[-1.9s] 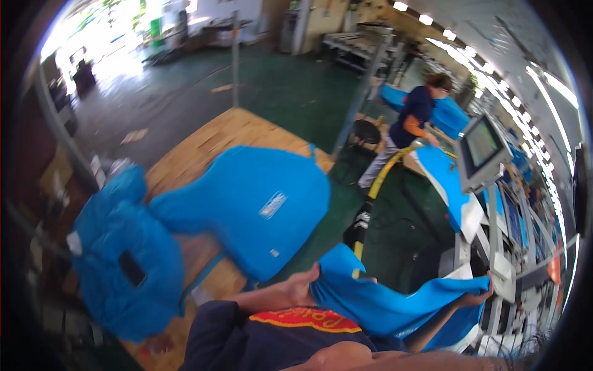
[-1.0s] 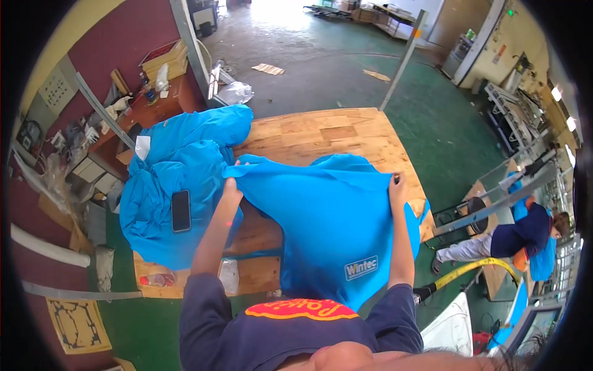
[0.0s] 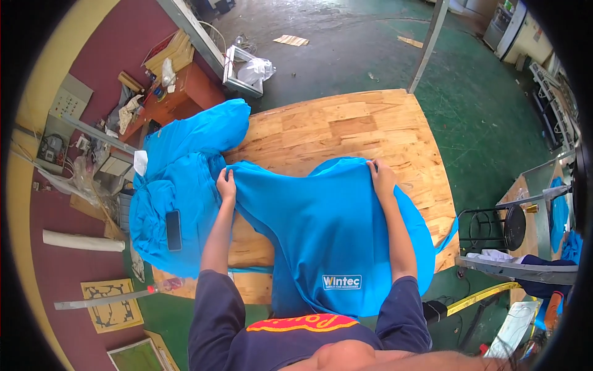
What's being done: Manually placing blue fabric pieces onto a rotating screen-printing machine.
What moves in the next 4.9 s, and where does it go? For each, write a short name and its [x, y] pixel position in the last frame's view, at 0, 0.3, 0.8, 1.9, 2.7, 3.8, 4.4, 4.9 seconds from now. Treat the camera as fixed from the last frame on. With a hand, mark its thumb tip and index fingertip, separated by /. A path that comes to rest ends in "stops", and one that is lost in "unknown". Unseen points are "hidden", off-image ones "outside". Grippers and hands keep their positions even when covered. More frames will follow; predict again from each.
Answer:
blue fabric piece with Wintec logo: [324, 227] [318, 224] [344, 232] [347, 247] [342, 246] [350, 246] [353, 259] [354, 253]
left hand: [231, 170]/[227, 169] [222, 174]/[217, 165] [300, 304]/[304, 301] [283, 311]/[288, 310] [285, 279]/[280, 276] [326, 244]/[331, 243] [411, 205]/[410, 201] [263, 312]/[277, 311]
right hand: [370, 163]/[374, 166] [363, 160]/[369, 164] [416, 262]/[419, 263] [432, 269]/[431, 268] [411, 294]/[407, 300] [401, 301]/[396, 302] [391, 310]/[388, 312] [389, 309]/[391, 306]

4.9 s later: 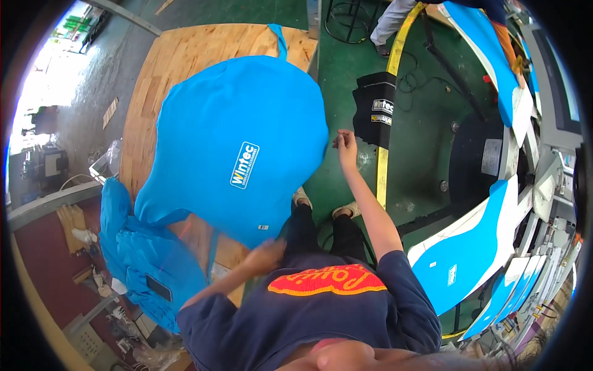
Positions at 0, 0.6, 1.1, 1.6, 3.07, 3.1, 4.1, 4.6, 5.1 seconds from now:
blue fabric piece with Wintec logo: [454, 260] [454, 260] [498, 285] [536, 311] [166, 196] [166, 190] [159, 159] [192, 157] [181, 197]
left hand: [274, 261]/[280, 247] [302, 236]/[299, 234] [485, 173]/[474, 188] [476, 264]/[467, 264] [137, 245]/[136, 228] [138, 240]/[138, 224] [147, 211]/[142, 212] [236, 211]/[231, 206] [276, 220]/[274, 217]
right hand: [340, 135]/[339, 132] [436, 233]/[439, 226] [432, 257]/[445, 257] [464, 277]/[468, 275] [183, 62]/[184, 56] [173, 70]/[179, 63] [181, 89]/[185, 86] [295, 84]/[296, 78] [311, 74]/[317, 71]

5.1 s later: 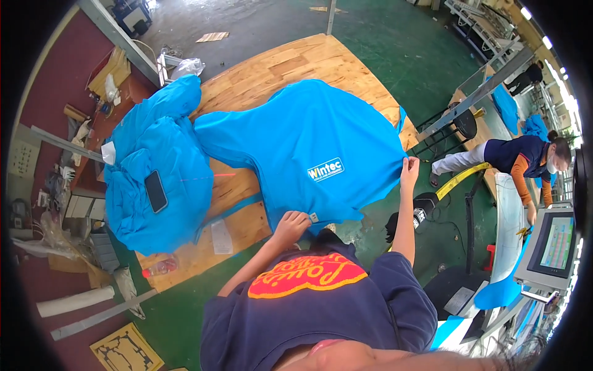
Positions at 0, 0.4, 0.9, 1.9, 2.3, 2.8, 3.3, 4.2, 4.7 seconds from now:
blue fabric piece with Wintec logo: [306, 148] [321, 154] [317, 157] [330, 156] [336, 156] [334, 153] [328, 153] [345, 158] [345, 158]
left hand: [308, 228]/[310, 225] [282, 230]/[282, 227] [260, 224]/[260, 227] [366, 110]/[368, 107] [366, 108]/[366, 105] [366, 107]/[366, 106] [335, 103]/[335, 94] [358, 218]/[368, 210] [434, 280]/[435, 279]
right hand: [405, 158]/[408, 159] [400, 160]/[401, 162] [397, 178]/[397, 184] [391, 188]/[390, 190] [394, 186]/[392, 189] [396, 162]/[397, 166] [401, 173]/[404, 173] [387, 317]/[396, 313] [372, 352]/[380, 359]

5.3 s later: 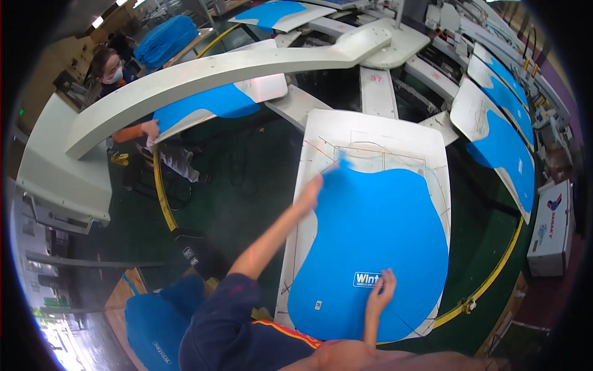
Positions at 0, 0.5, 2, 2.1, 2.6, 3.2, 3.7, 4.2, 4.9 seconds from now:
blue fabric piece with Wintec logo: [375, 250] [333, 331] [170, 362] [175, 361] [157, 370] [168, 363] [155, 359] [155, 363] [162, 353]
left hand: [322, 178]/[334, 176] outside outside outside outside outside [195, 365]/[184, 359] outside [132, 343]/[131, 342]
right hand: [379, 280]/[386, 269] [423, 270]/[424, 258] [127, 345]/[129, 341] [137, 343]/[137, 339] [126, 340]/[127, 340] [136, 343]/[136, 341] [158, 327]/[156, 323] [132, 303]/[132, 300] [149, 299]/[153, 291]

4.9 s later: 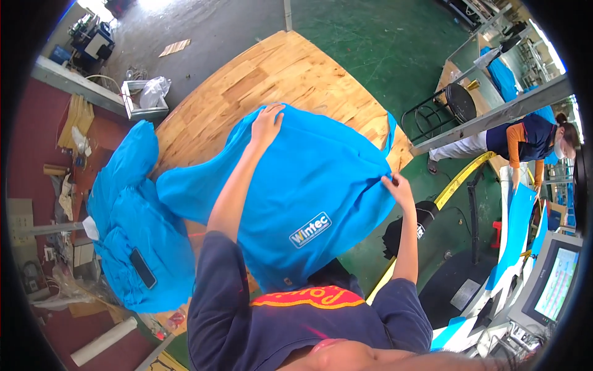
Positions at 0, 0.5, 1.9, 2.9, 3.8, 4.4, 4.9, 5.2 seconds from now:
blue fabric piece with Wintec logo: [296, 195] [311, 178] [290, 227] [283, 211] [375, 234] stops
blue fabric piece with Wintec logo: [448, 334] [448, 334] [448, 334] [448, 334] [448, 334] outside outside outside
left hand: [285, 114]/[285, 111] [280, 102]/[278, 100] [265, 260]/[265, 252] [200, 185]/[192, 172] [419, 257]/[425, 251] [461, 303]/[455, 304] outside outside
right hand: [382, 180]/[387, 180] [391, 173]/[395, 175] [295, 278]/[297, 275] [286, 290]/[284, 285] [381, 333]/[386, 331] [382, 348]/[391, 352] outside outside

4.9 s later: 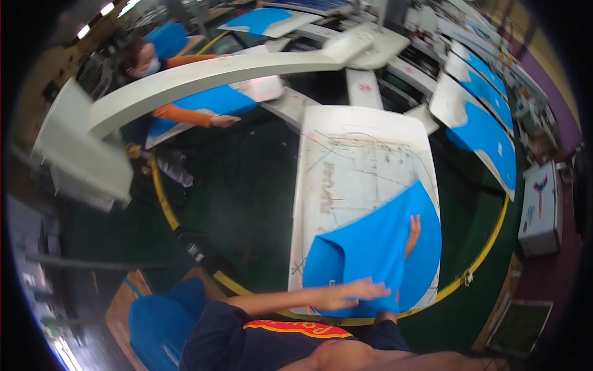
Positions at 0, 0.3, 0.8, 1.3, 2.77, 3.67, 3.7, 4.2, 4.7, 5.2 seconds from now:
blue fabric piece with Wintec logo: [375, 260] [352, 317] outside hidden [175, 368] [152, 365] [154, 365] [166, 361] [166, 368] [170, 356]
left hand: [358, 304]/[387, 296] outside outside outside outside outside outside [208, 363]/[201, 361] outside outside/[246, 368]
right hand: [399, 230]/[405, 221] [380, 202]/[385, 188] [265, 268]/[252, 269] [83, 307]/[83, 303] [146, 349]/[145, 346] [148, 331]/[143, 330] [151, 326]/[146, 325] [168, 290]/[168, 285] [152, 292]/[151, 288] [160, 287]/[161, 284]

